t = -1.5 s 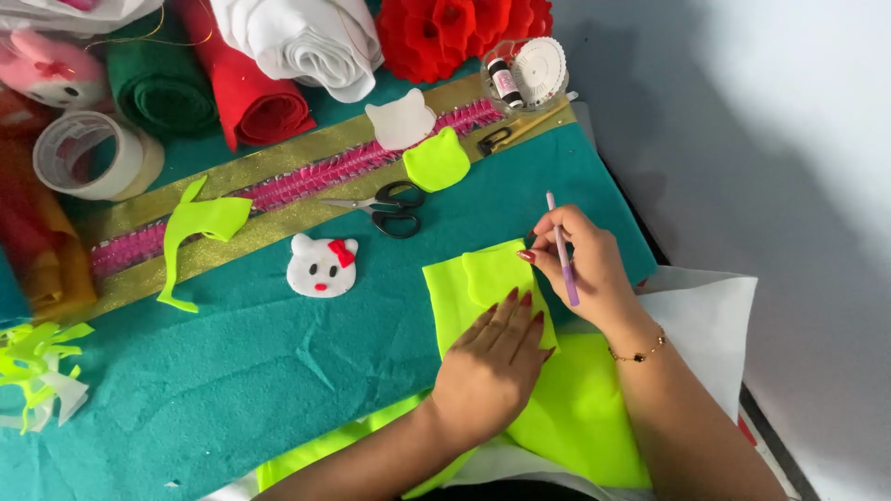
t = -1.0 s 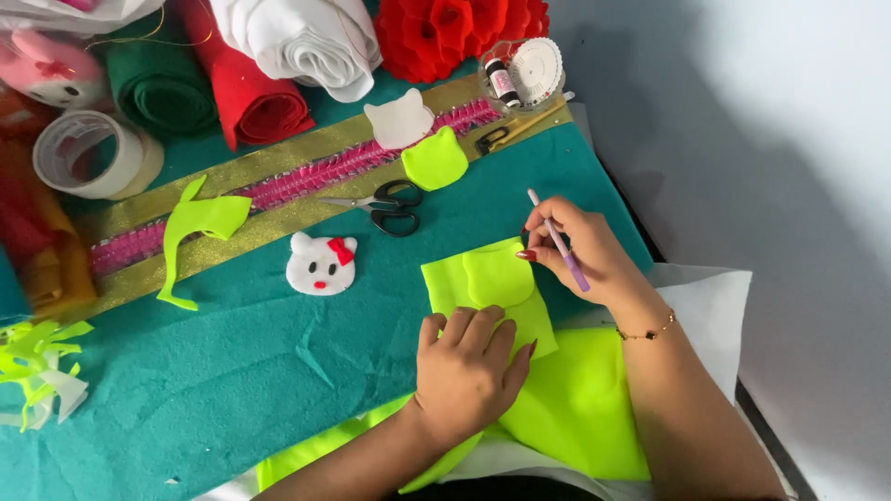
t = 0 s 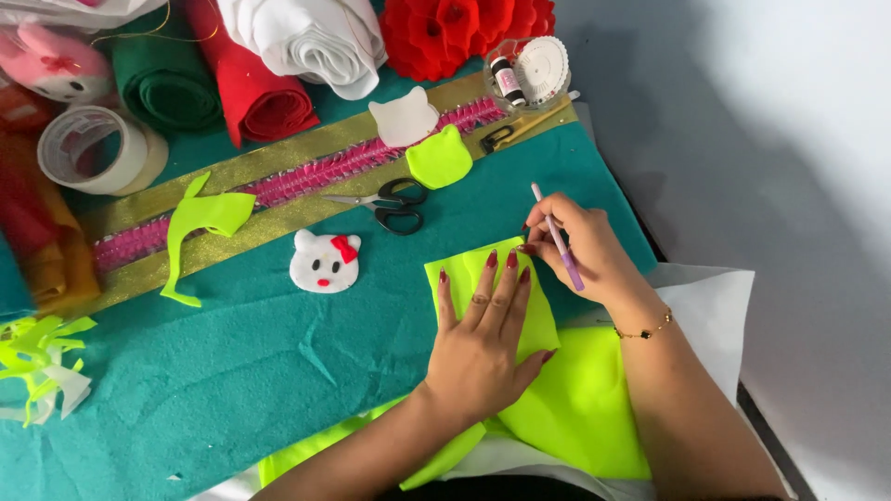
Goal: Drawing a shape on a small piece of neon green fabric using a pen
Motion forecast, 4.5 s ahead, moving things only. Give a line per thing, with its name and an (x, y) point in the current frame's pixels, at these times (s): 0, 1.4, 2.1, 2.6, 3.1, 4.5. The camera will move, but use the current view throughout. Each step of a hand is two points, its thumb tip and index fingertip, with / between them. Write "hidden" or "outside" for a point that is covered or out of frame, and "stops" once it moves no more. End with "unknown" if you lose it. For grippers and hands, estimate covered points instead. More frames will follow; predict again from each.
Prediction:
purple and white pen: (558, 238) (564, 225) (594, 201) (569, 221) (562, 224) (561, 224)
left hand: (553, 352)/(528, 277) (509, 297)/(514, 291) (534, 306)/(540, 269) (526, 315)/(531, 274) (525, 319)/(531, 275) (502, 315)/(506, 299)
right hand: (526, 244)/(531, 228) (533, 236)/(533, 214) (558, 194)/(542, 190) (537, 233)/(536, 210) (535, 237)/(528, 211) (531, 238)/(533, 218)

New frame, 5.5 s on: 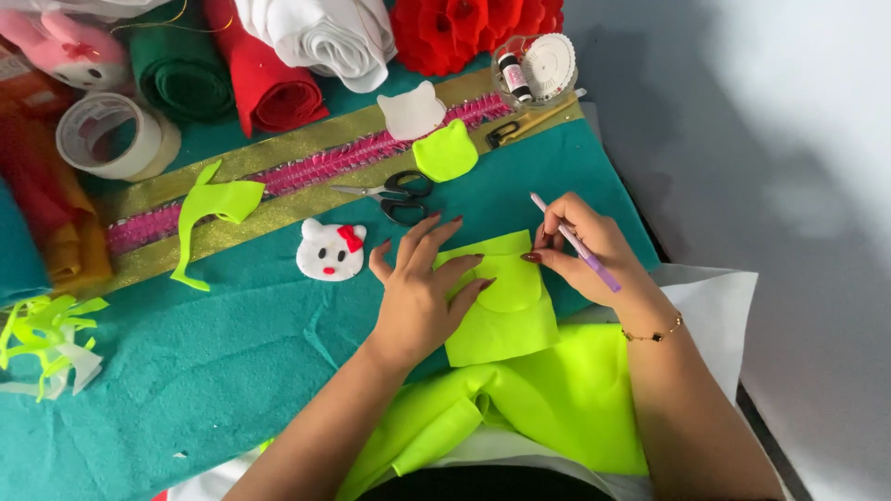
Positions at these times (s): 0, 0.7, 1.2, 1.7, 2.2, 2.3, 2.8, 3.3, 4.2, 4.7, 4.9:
purple and white pen: (575, 242) (567, 248) (558, 248) (560, 245) (602, 213) (587, 220) (604, 212) (605, 196) (600, 181) (571, 180) (572, 181)
neon green cat-head felt template: (507, 281) (504, 278) (499, 275) (496, 272) stops
left hand: (480, 279)/(473, 262) (479, 277)/(468, 267) (469, 268)/(464, 261) (523, 322)/(526, 283) (519, 333)/(530, 280) (521, 333)/(531, 279) (510, 299)/(519, 271) (518, 293)/(524, 280) (516, 299)/(525, 290) (540, 332)/(517, 264) (566, 363)/(516, 260)
right hand: (532, 254)/(544, 232) (527, 258)/(539, 236) (520, 256)/(531, 237) (526, 251)/(529, 230) (552, 206)/(537, 211) (548, 213)/(536, 212) (545, 212)/(539, 198) (551, 208)/(545, 202) (556, 203)/(545, 207) (535, 208)/(527, 214) (530, 213)/(521, 212)

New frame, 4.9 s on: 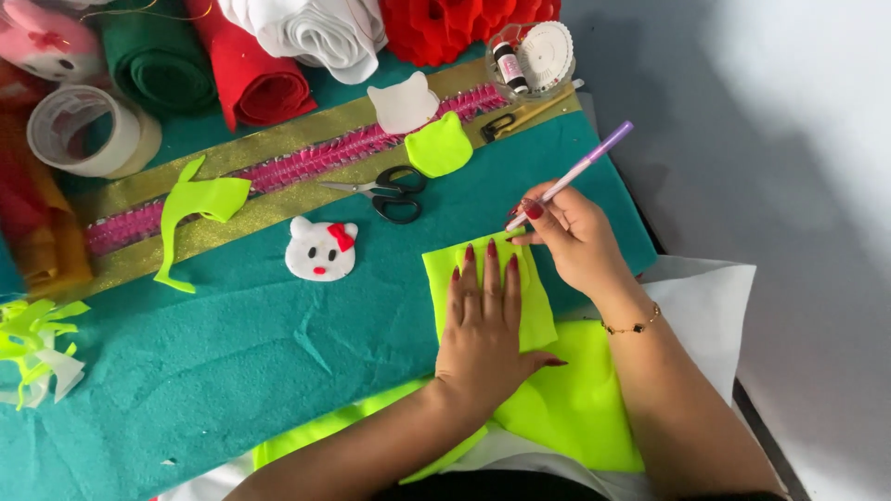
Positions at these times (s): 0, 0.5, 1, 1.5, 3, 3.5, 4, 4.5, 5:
purple and white pen: (569, 177) (565, 168) (529, 180) (566, 153) (590, 210) (592, 205) (577, 210) (573, 201) (586, 190)
left hand: (563, 362)/(512, 259) (558, 361)/(527, 262) (541, 352)/(526, 269) stops
right hand: (527, 211)/(517, 209) (530, 208)/(523, 204) (508, 213)/(498, 215) (526, 192)/(518, 193) (543, 233)/(542, 237) (545, 228)/(544, 231) (537, 232)/(535, 236) (534, 226)/(533, 229) (540, 217)/(540, 220)

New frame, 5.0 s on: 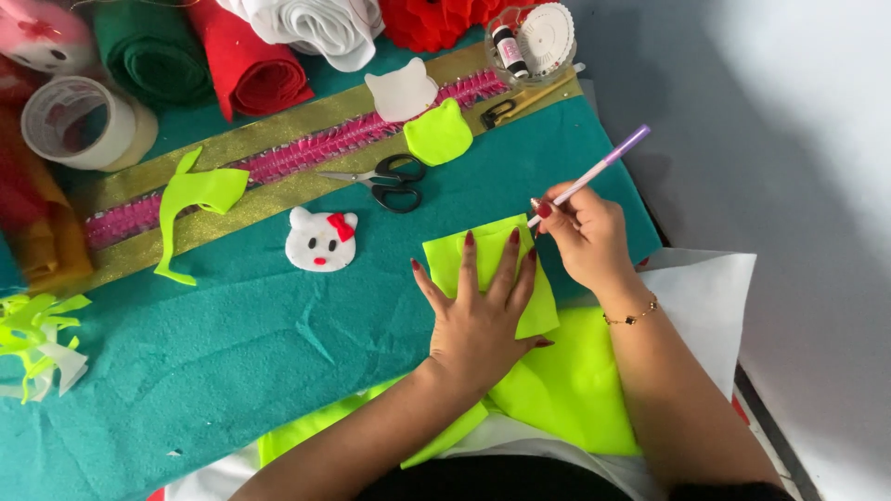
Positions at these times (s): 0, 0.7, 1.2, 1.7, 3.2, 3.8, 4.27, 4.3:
purple and white pen: (589, 175) (573, 176) (574, 168) (576, 184) (577, 172) (575, 180) (568, 168) (567, 168)
right hand: (542, 203)/(542, 206) (531, 204)/(531, 207) (527, 198)/(531, 200) (534, 214)/(536, 214) (534, 206)/(535, 213) (532, 213)/(534, 216) (524, 199)/(526, 203) (523, 199)/(526, 202)

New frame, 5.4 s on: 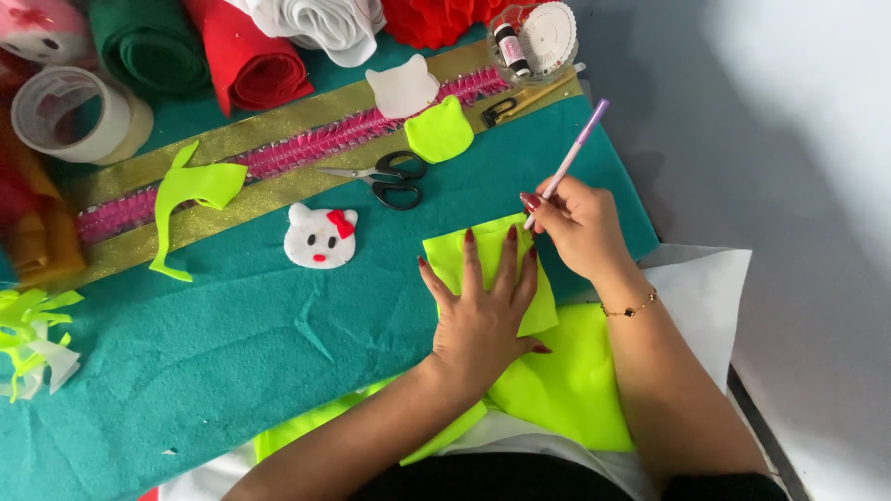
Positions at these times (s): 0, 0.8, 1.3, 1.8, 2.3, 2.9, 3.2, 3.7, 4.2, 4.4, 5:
purple and white pen: (567, 163) (563, 164) (555, 159) (544, 160) (562, 152) (540, 165) (546, 160) (538, 165) (539, 164) (548, 158) (537, 164)
right hand: (526, 199)/(529, 204) (522, 197)/(526, 202) (515, 191)/(518, 197) (505, 198)/(508, 199) (518, 186)/(520, 190) (504, 199)/(504, 200) (508, 195)/(508, 196) (504, 199)/(503, 201) (504, 199)/(504, 200) (513, 192)/(512, 194) (501, 201)/(501, 205)

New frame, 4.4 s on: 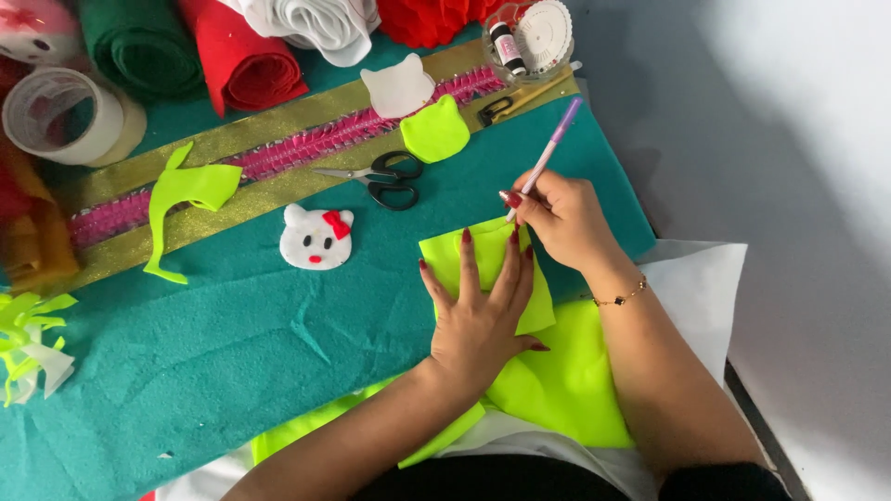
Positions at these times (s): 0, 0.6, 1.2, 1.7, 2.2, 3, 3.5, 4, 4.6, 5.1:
purple and white pen: (544, 157) (533, 164) (554, 159) (535, 163) (561, 161) (535, 167) (551, 166) (558, 172) (585, 161) (534, 169)
right hand: (510, 192)/(509, 194) (498, 202)/(498, 205) (514, 194)/(514, 194) (500, 201)/(500, 204) (522, 194)/(523, 197) (502, 204)/(498, 201) (516, 198)/(512, 200) (526, 204)/(522, 203) (537, 198)/(534, 196) (503, 199)/(501, 202)

